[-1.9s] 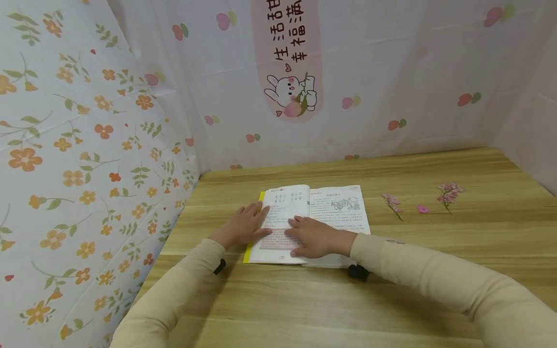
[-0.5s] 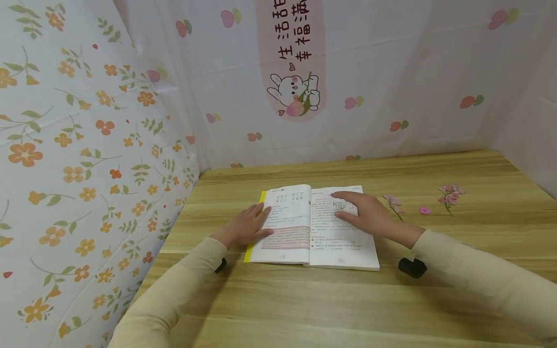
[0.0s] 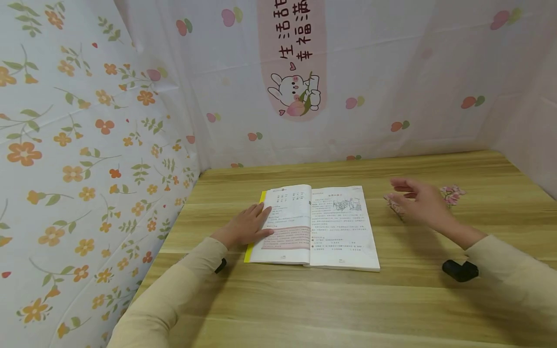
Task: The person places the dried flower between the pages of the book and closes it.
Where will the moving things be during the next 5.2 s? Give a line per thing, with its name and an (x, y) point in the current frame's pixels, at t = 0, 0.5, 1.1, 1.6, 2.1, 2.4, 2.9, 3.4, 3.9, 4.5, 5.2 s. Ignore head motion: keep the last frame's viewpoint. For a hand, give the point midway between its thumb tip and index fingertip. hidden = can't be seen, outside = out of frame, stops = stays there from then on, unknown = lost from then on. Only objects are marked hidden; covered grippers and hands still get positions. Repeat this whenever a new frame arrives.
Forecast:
large pink dried flower sprig: (452, 196) (452, 196) (452, 196) (451, 196) (450, 196) (450, 196) (452, 196) (446, 196) (426, 190) (382, 192) (344, 200)
right hand: (394, 188) (447, 184) (459, 197) (456, 200) (454, 201) (455, 202) (459, 200) (450, 195) (425, 192) (389, 194) (350, 205)

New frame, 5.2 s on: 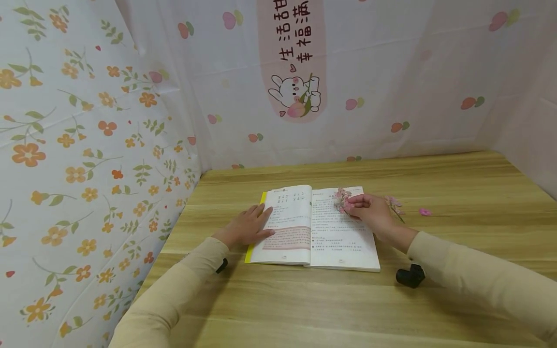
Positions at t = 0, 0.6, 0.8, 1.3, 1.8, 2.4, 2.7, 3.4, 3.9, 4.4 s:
large pink dried flower sprig: (344, 200) (329, 210) (324, 213) stops
right hand: (350, 206) (333, 215) (330, 218) (326, 222) (328, 221) (339, 212) (347, 200) (355, 192) stops

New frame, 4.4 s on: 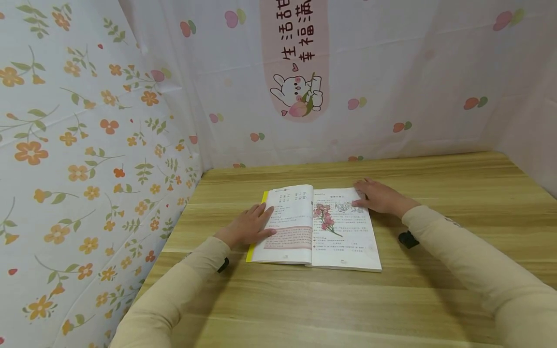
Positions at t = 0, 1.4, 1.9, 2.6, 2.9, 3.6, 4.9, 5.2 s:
left hand: (277, 220) (277, 220) (277, 220) (276, 220) (273, 219) (267, 212) unknown
right hand: (356, 194) (360, 172) (349, 183) (310, 213) (303, 225) (297, 238) (294, 240) (312, 226)

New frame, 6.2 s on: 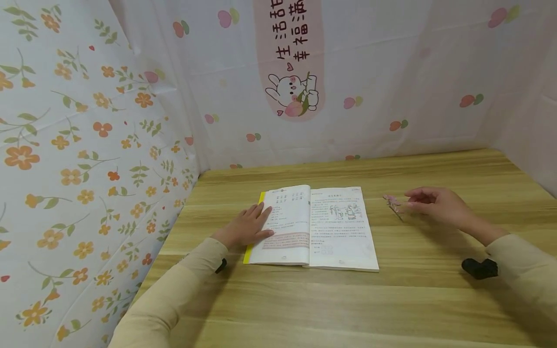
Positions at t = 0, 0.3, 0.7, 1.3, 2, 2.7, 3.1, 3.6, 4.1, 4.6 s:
small magenta dried blossom: (424, 210) (424, 210) (423, 209) (423, 210) (406, 204) (356, 205) (336, 208) (321, 215) (316, 218) (316, 219)
right hand: (411, 200) (427, 201) (424, 206) (423, 210) (406, 202) (357, 204) (338, 207) (323, 215) (317, 219) (320, 214)

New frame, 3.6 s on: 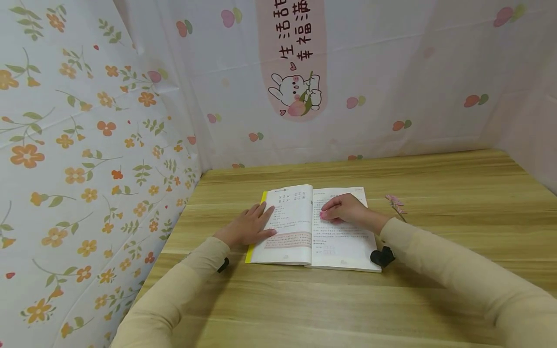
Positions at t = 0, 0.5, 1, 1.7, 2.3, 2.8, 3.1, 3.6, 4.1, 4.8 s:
right hand: (325, 215) (320, 219) (322, 214) (352, 195) (356, 194) (356, 195) (354, 191) (361, 173) (364, 176) (322, 208)

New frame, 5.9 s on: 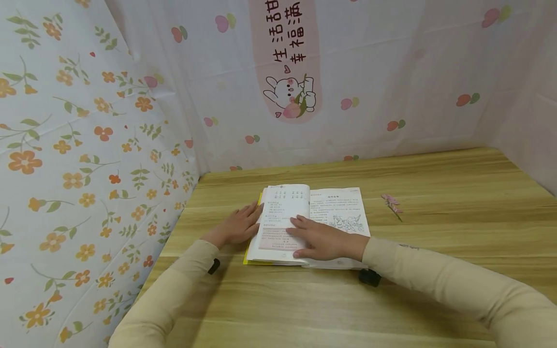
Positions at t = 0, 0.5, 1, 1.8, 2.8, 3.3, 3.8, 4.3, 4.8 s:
left hand: (264, 215) (270, 213) (277, 223) unknown
right hand: (293, 244) (291, 246) (291, 248) (310, 230) (398, 206) (399, 209) (397, 209) (398, 209) (404, 206)

